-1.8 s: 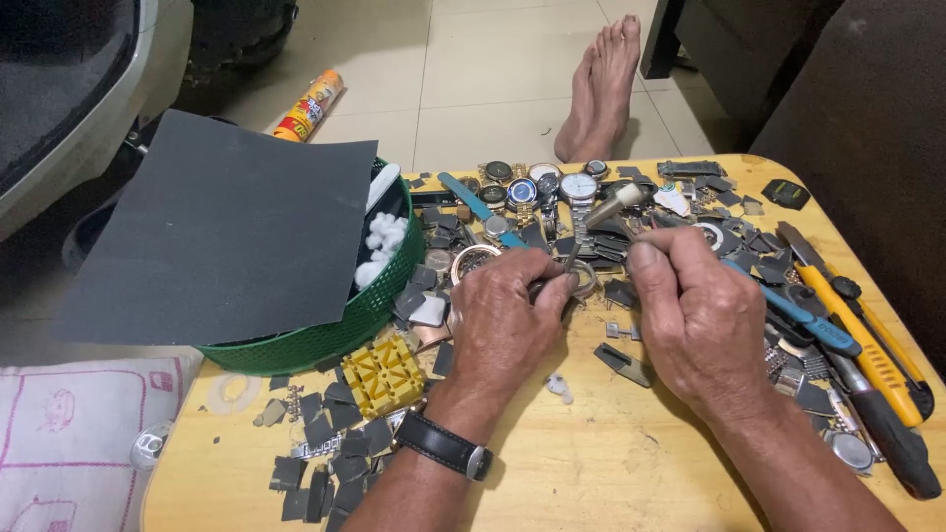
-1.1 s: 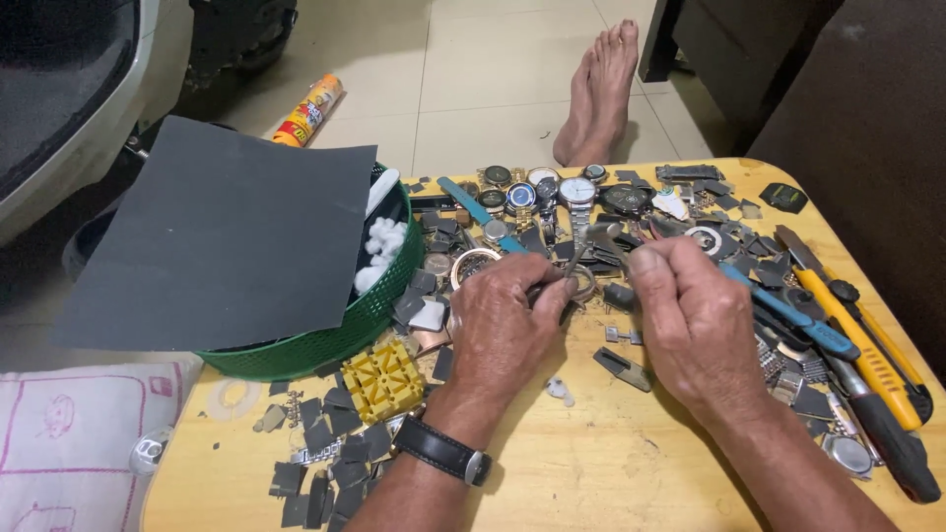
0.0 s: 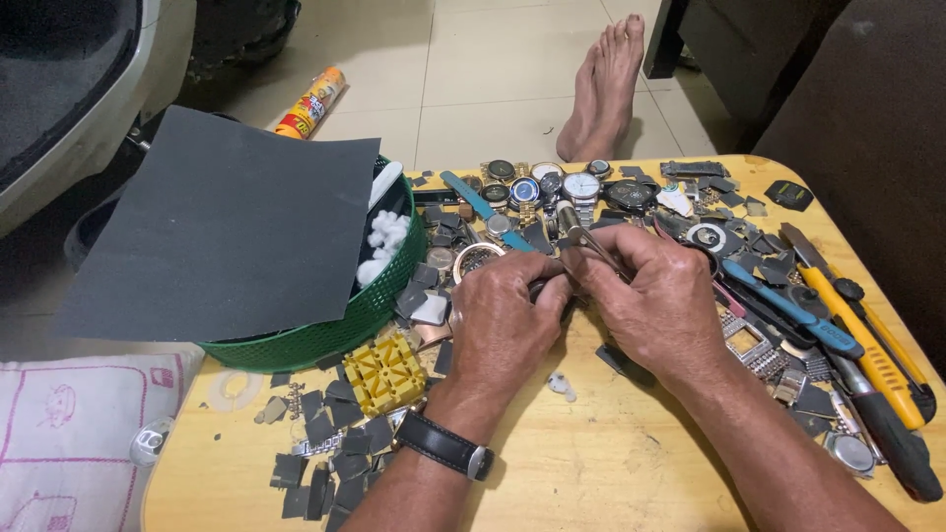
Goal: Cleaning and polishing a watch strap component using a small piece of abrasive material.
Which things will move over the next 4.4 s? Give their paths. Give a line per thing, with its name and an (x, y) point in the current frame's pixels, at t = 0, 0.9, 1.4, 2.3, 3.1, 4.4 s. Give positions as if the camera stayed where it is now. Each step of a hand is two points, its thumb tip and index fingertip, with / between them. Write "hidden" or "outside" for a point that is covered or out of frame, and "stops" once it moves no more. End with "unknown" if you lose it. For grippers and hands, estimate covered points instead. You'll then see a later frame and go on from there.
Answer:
small watchmaker's hammer: (590, 241) (580, 251) (616, 217) (613, 234) (629, 224) (619, 231)
right hand: (575, 261)/(575, 254) (574, 267)/(568, 254) (632, 247)/(629, 242) (641, 256)/(635, 258) (651, 250)/(645, 263) (635, 262)/(627, 268)

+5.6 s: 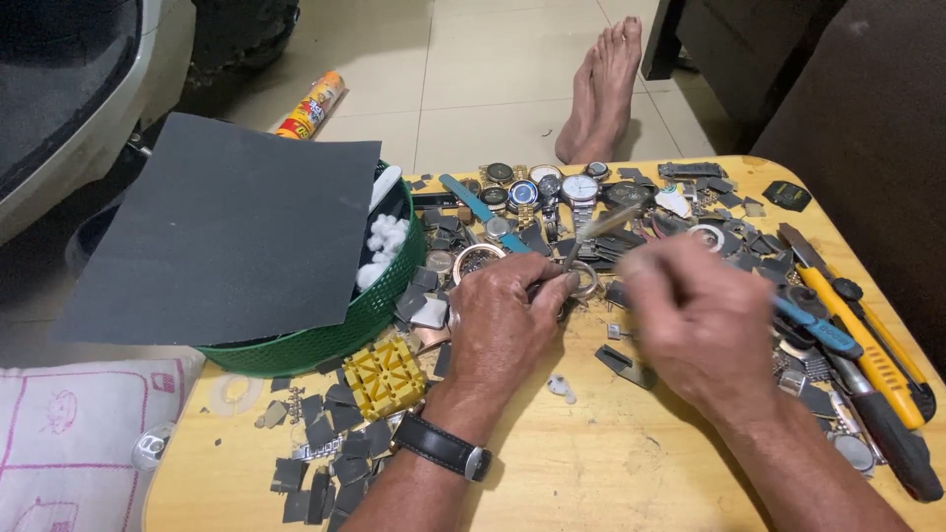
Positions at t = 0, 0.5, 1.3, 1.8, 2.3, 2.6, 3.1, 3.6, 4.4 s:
small watchmaker's hammer: (622, 232) (605, 227) (627, 235) (614, 234) (610, 255) hidden hidden hidden hidden
thin metal punch: (571, 257) (580, 268) (600, 283) stops
metal watch case: (534, 291) (541, 289) (520, 273) (508, 263) (504, 262) (491, 263) (502, 264) (489, 263) (517, 270)
left hand: (567, 280)/(563, 290) (569, 285)/(573, 282) (505, 240)/(508, 234) (536, 262)/(512, 223) (519, 251)/(524, 221) (506, 246)/(517, 223) (517, 261)/(532, 238) (500, 261)/(513, 231) (498, 270)/(512, 245)
right hand: (639, 265)/(631, 282) (596, 258)/(593, 270) (653, 259)/(648, 240) (635, 259)/(634, 248) (641, 274)/(629, 258) (579, 278)/(576, 265) (541, 274)/(534, 261) (629, 305)/(609, 300) (560, 322)/(548, 285)

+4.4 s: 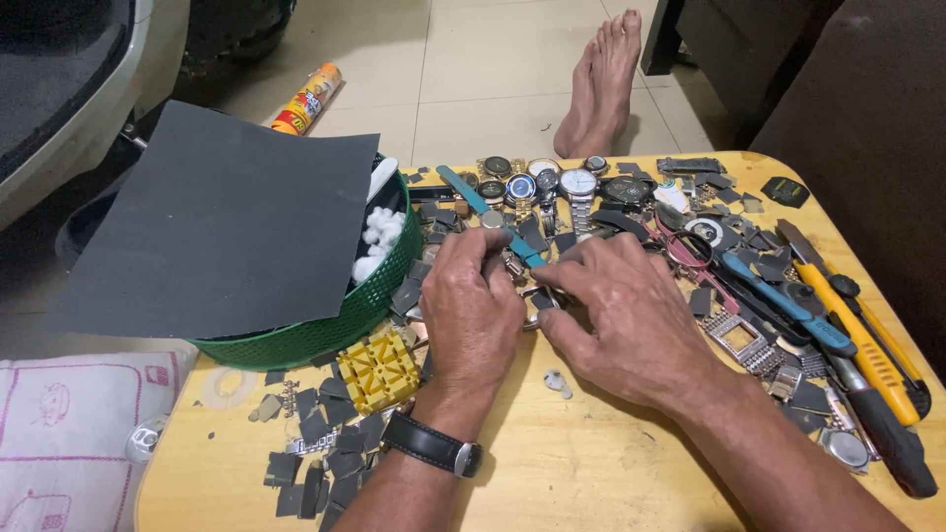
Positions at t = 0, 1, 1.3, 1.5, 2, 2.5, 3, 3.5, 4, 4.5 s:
left hand: (492, 265)/(506, 240) (558, 276)/(560, 268) (559, 278)/(563, 271) (558, 276)/(562, 272) (557, 277)/(561, 273) (559, 276)/(563, 273) (565, 273)/(567, 271) (566, 274)/(567, 276) (564, 274)/(568, 276) (565, 269)/(566, 232)
right hand: (554, 316)/(542, 280) (649, 267)/(655, 235) (650, 268)/(643, 240) (650, 275)/(643, 233) (649, 288)/(640, 233) (635, 291)/(644, 247) (636, 292)/(654, 235) (649, 293)/(649, 237) (671, 287)/(676, 259) (639, 259)/(640, 239)

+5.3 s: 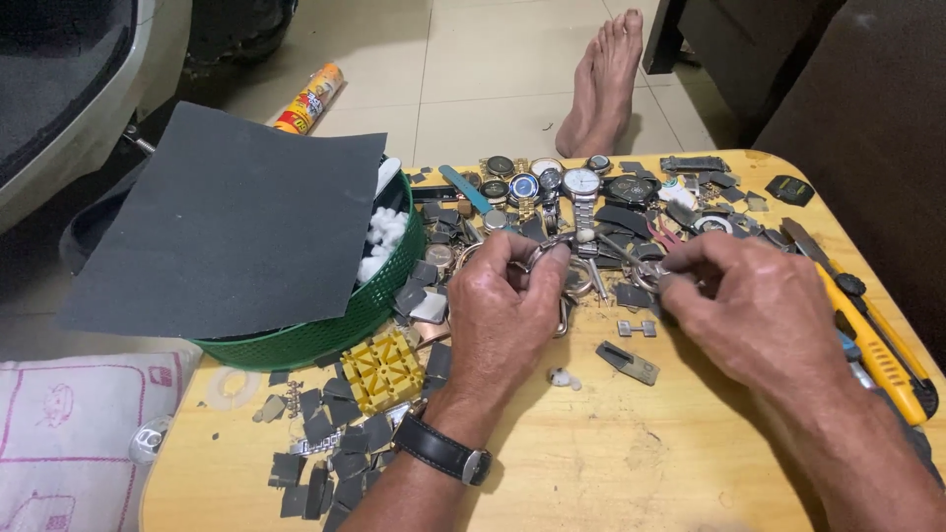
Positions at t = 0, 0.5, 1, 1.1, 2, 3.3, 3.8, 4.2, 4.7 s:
metal watch case: (540, 257) (535, 258) (536, 258) (538, 259) (589, 279) (587, 278) (589, 280) (592, 281) (598, 278)
small folded sandpaper piece: (613, 355) (613, 355) (610, 344) (616, 312) (609, 282) (603, 279) (612, 268) (610, 271) (624, 270)
left hand: (560, 258)/(547, 269) (561, 253)/(547, 271) (560, 252)/(546, 270) (566, 259)/(555, 271) (591, 296)/(592, 304) (596, 299)/(606, 305) (604, 311)/(608, 318) (601, 306)/(606, 314) (597, 290)/(610, 285)
right hand: (679, 293)/(678, 287) (671, 310)/(671, 305) (628, 352)/(636, 354) (630, 323)/(625, 324) (623, 275)/(627, 261) (616, 283)/(623, 269) (623, 268)/(631, 260) (623, 271)/(629, 263) (635, 256)/(645, 261)

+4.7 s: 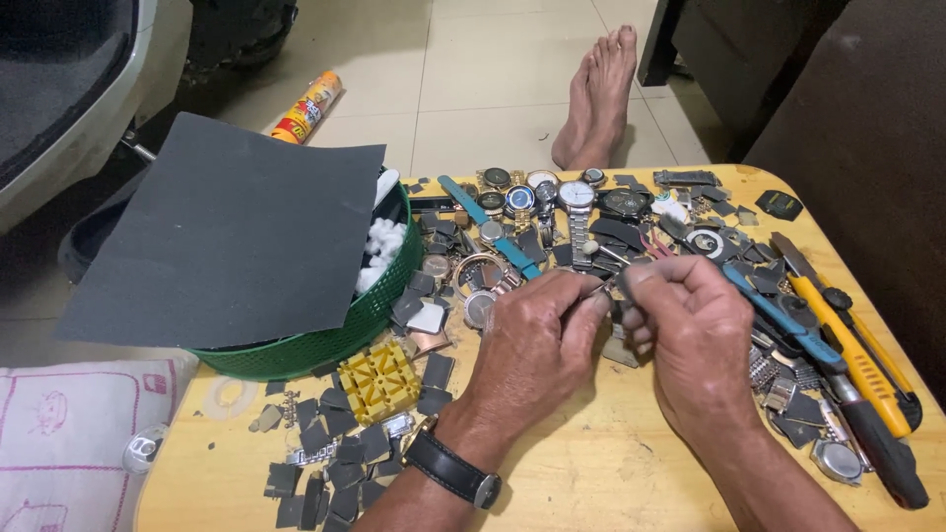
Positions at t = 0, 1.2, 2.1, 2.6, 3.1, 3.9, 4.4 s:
small folded sandpaper piece: (622, 281) (600, 289) (600, 279) (613, 277) (623, 276) (607, 283) (610, 276)
right hand: (632, 267)/(642, 272) (613, 282)/(597, 291) (612, 289)/(608, 280) (630, 286)/(618, 266) (636, 284)/(625, 266) (619, 299)/(607, 281) (623, 286)/(613, 270)

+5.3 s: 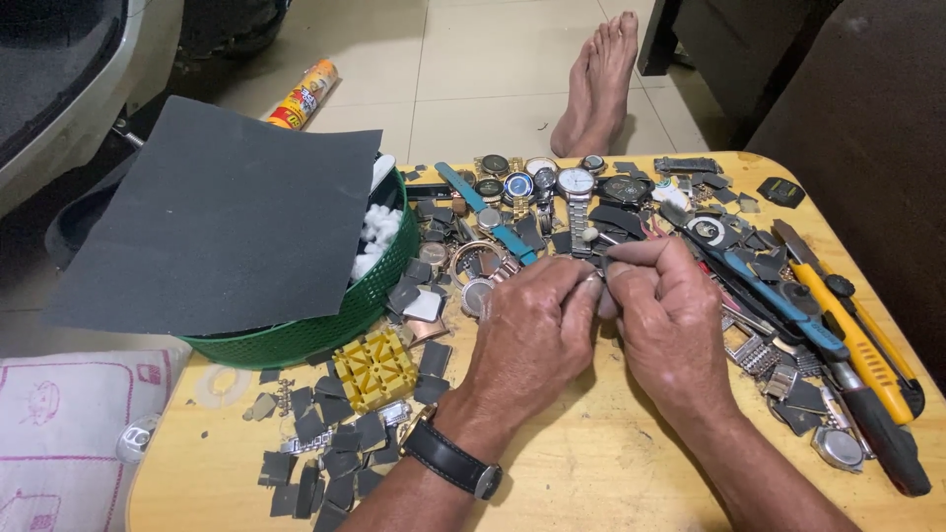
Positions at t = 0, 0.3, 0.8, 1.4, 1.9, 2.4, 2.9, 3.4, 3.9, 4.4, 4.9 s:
small folded sandpaper piece: (606, 265) (606, 265) (595, 262) (596, 264) (607, 264) (596, 261) (603, 265) (606, 267) (608, 262) (621, 261) (628, 259)
left hand: (593, 282)/(601, 281) (592, 281)/(602, 282) (574, 272)/(588, 270) (579, 276)/(591, 275) (594, 284)/(608, 282) (580, 273)/(594, 275) (589, 279)/(602, 282) (580, 271)/(594, 268) (595, 280)/(606, 275) (600, 290)/(613, 289) (602, 282)/(600, 271)
right hand: (624, 273)/(609, 255) (627, 273)/(609, 257) (619, 280)/(604, 266) (618, 277)/(603, 261) (627, 270)/(612, 252) (623, 279)/(609, 263) (623, 274)/(608, 257) (625, 280)/(609, 262) (622, 271)/(612, 254) (628, 269)/(621, 251) (644, 263)/(637, 245)

